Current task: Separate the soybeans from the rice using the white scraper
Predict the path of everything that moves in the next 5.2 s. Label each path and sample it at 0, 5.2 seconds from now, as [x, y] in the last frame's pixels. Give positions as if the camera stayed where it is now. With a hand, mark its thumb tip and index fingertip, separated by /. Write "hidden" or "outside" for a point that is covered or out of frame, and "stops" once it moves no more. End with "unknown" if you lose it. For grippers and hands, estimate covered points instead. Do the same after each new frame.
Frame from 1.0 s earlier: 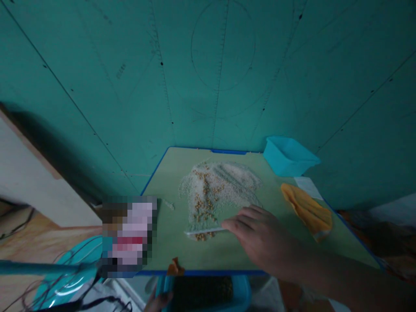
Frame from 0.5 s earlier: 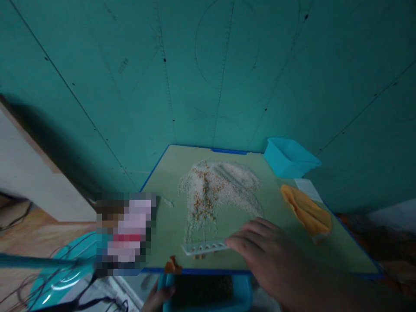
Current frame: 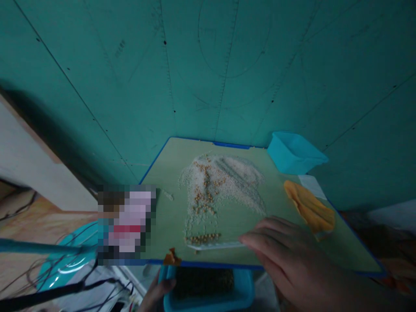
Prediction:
white slotted scraper: [224, 245] [217, 162]
left hand: [171, 276]/[180, 260] [168, 284]/[174, 257]
right hand: [261, 247]/[242, 249] [237, 163]/[233, 163]

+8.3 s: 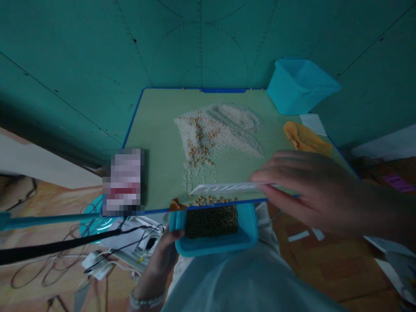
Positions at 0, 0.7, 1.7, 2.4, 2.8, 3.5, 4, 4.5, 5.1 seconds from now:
white slotted scraper: [235, 188] [270, 188] [261, 185] [255, 190] [251, 184] [258, 180] [255, 168] stops
blue tub of dark beans: [214, 228] [218, 229] [217, 230] [216, 231] [216, 230] [219, 230] [218, 227] [220, 227] [223, 226]
right hand: [264, 189]/[255, 190] [276, 170]/[269, 168] [267, 167]/[261, 167] [262, 170]/[257, 172] [259, 166]/[254, 168] [265, 161]/[259, 162] [262, 152]/[255, 151] stops

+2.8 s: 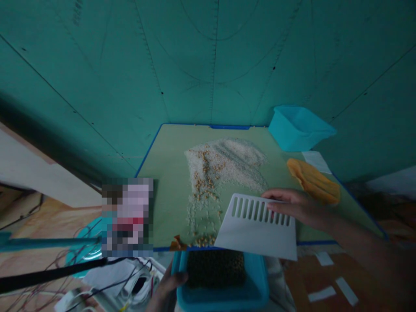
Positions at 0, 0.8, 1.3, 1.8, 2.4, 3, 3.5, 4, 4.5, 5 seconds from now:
white slotted scraper: [259, 226] [266, 221] [263, 207] [264, 212] [265, 210] [258, 208] [257, 208] [250, 190] [250, 191] [249, 202]
blue tub of dark beans: [220, 279] [223, 279] [223, 275] [225, 274] [228, 274] [225, 274] stops
right hand: [266, 207]/[261, 207] [272, 202]/[266, 201] [268, 192]/[261, 189] [269, 192]/[261, 191] [270, 191]/[261, 190] [260, 190]/[254, 190] [260, 187]/[253, 186] [255, 174]/[249, 173] [256, 176]/[250, 173] [252, 185]/[246, 183]

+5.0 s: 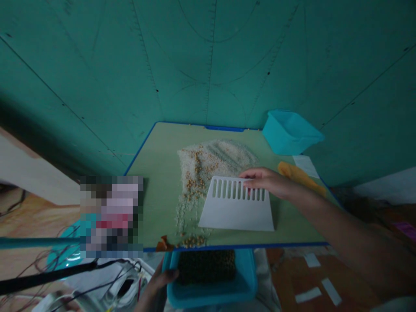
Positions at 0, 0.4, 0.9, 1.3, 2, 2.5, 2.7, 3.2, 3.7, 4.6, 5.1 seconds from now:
white slotted scraper: [238, 204] [237, 209] [237, 216] [231, 223] [228, 222] [228, 206] [227, 195] [220, 198] [220, 203] [218, 209] [219, 210]
small batch of soybeans: [194, 241] [194, 241] [189, 242] [185, 241] [193, 233] [198, 228] [199, 225] [199, 225] [199, 230] [196, 237] [196, 238]
left hand: [174, 268]/[182, 246] [172, 270]/[178, 248] [171, 271]/[178, 248] [172, 269]/[180, 247] [171, 268]/[180, 246] [170, 269]/[177, 247] [170, 269]/[177, 245] [167, 272]/[174, 244] stops
right hand: [242, 187]/[236, 185] [241, 192]/[235, 190] [242, 196]/[235, 194] [237, 206]/[231, 204] [235, 203]/[229, 202] [237, 189]/[232, 187] [235, 180]/[231, 178] [225, 182]/[220, 179] [225, 187]/[221, 184] [223, 192]/[218, 189] [224, 193]/[219, 189]

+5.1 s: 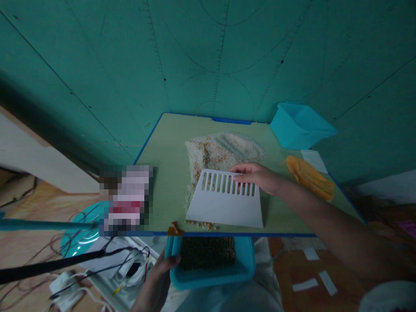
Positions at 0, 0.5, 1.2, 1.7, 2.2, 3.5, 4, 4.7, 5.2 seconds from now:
white slotted scraper: [227, 198] [225, 200] [224, 203] [232, 197] [258, 207] [257, 208] [258, 217] [287, 219] [309, 221]
blue tub of dark beans: [211, 261] [211, 261] [211, 261] [211, 261] [213, 260] [213, 260] [214, 261] [222, 260] [223, 259]
left hand: [177, 255]/[181, 229] [177, 255]/[184, 234] [177, 255]/[181, 230] [177, 255]/[181, 231] [180, 255]/[188, 237] [181, 256]/[191, 240] [179, 258]/[186, 241] [186, 258]/[191, 243] [190, 257]/[198, 247]
right hand: [232, 182]/[227, 178] [231, 183]/[225, 180] [230, 185]/[224, 183] [239, 180]/[234, 177] [262, 190]/[257, 186] [261, 191]/[256, 187] [265, 196]/[259, 194] unknown

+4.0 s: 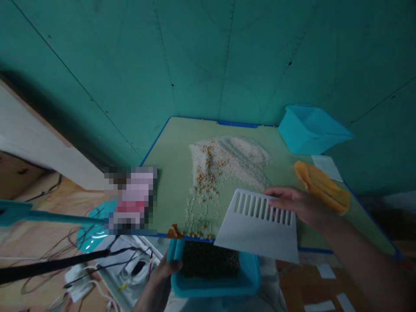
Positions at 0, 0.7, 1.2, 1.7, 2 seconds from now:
white slotted scraper: [260, 225] [292, 230] [318, 233] [278, 248] [258, 243]
blue tub of dark beans: [213, 268] [221, 267] [223, 266] [221, 269] [216, 273]
left hand: [178, 260]/[186, 244] [185, 261]/[191, 246] [189, 261]/[198, 251] [188, 266]/[198, 251] [183, 274]/[190, 246]

